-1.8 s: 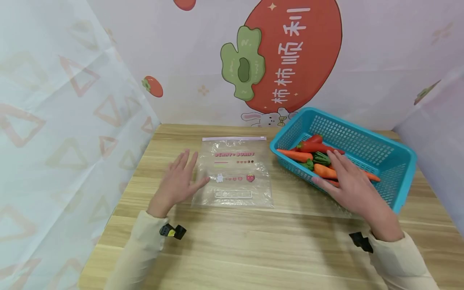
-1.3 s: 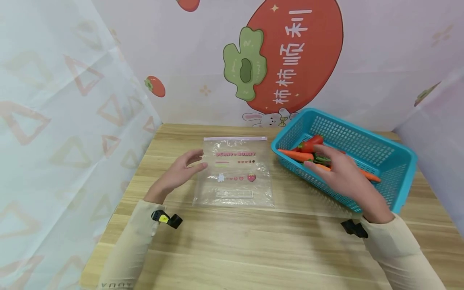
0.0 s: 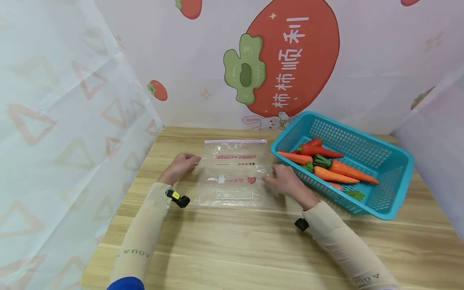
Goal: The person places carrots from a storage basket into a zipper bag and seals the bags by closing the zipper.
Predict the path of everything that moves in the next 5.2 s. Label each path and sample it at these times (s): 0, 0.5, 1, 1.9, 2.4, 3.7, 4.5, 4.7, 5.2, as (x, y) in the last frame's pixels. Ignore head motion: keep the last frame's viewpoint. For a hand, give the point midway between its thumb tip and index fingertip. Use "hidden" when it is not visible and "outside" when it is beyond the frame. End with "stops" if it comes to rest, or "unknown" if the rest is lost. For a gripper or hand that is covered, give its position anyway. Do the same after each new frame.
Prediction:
clear zipper bag with pink print: (234, 174) (233, 174) (233, 176) (231, 178) (228, 178) (225, 162) (230, 165) (232, 168) (238, 173)
left hand: (198, 158) (199, 158) (201, 159) (199, 159) (195, 158) (184, 141) (188, 140) (191, 142) (198, 142)
right hand: (268, 175) (268, 177) (268, 178) (268, 179) (262, 175) (265, 169) (283, 137) (283, 139) (283, 144)

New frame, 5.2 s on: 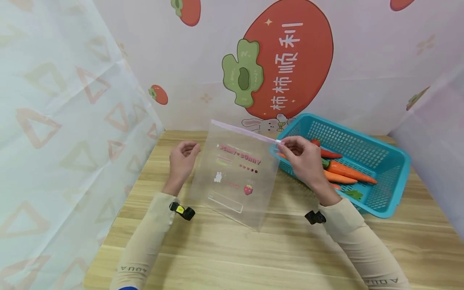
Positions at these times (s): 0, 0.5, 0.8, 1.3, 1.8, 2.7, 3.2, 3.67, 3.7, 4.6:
clear zipper bag with pink print: (236, 173) (238, 177) (237, 178) (237, 184) (235, 192) (234, 179) (235, 175) (237, 174) (237, 174) (236, 182)
left hand: (198, 145) (226, 139) (231, 140) (231, 148) (235, 155) (228, 149) (218, 150) (212, 152) (212, 152) (231, 155)
right hand: (281, 145) (275, 153) (272, 157) (265, 164) (252, 152) (263, 155) (270, 153) (276, 156) (276, 156) (271, 158)

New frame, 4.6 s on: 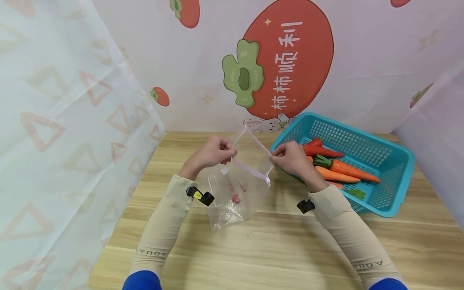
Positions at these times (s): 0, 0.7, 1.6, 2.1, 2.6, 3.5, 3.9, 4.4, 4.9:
deep orange carrot with leafy top: (336, 186) (336, 186) (336, 186) (336, 186) (336, 186) (336, 185) (334, 182) (334, 175) (335, 159)
left hand: (232, 155) (215, 154) (232, 156) stops
right hand: (272, 158) (279, 158) (302, 158) (338, 172) (344, 185) (342, 190) (344, 186) (354, 179) (357, 164)

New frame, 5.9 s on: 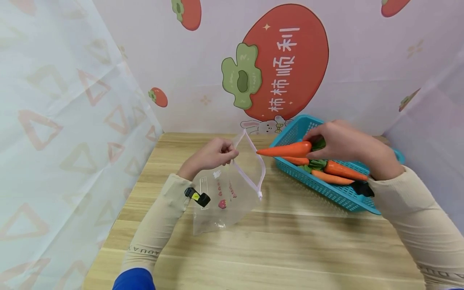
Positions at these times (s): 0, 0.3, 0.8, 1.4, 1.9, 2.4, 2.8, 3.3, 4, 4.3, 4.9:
deep orange carrot with leafy top: (288, 150) (276, 151) (263, 154) (257, 161) (254, 165) (246, 170) (245, 170) stops
right hand: (306, 154) (292, 154) (278, 156) (271, 162) (262, 162) (267, 153) (292, 149) (322, 154) (343, 179) (343, 183) (342, 187)

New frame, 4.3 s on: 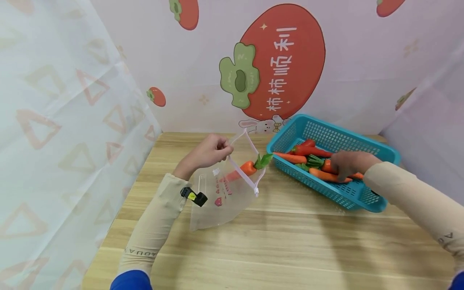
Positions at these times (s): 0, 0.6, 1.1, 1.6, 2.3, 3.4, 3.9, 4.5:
pale orange carrot with leafy top: (329, 176) (331, 178) (336, 180) (336, 172) (347, 164) (336, 158) (301, 156) (281, 158)
right hand: (340, 181) (339, 186) (340, 184) (341, 174) (348, 167) (323, 152) (298, 152) (281, 151)

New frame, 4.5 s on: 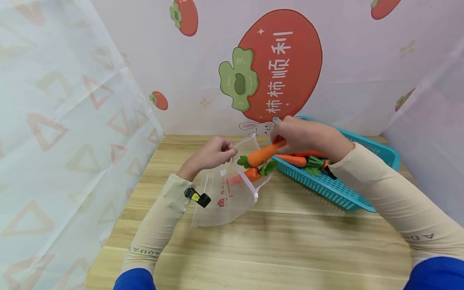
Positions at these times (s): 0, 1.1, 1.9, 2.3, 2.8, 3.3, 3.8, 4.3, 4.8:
deep orange carrot with leafy top: (245, 176) (239, 181) (236, 184) stops
pale orange carrot with leafy top: (265, 154) (244, 166) (242, 170) stops
orange carrot with stubby green stalks: (328, 165) (328, 165) (328, 165) (328, 165) (328, 165) (327, 168) (328, 165) (330, 160) (327, 156)
right hand: (277, 152) (275, 148) (317, 148) (320, 154) (322, 162) (320, 164) (319, 162) (320, 151) (330, 142)

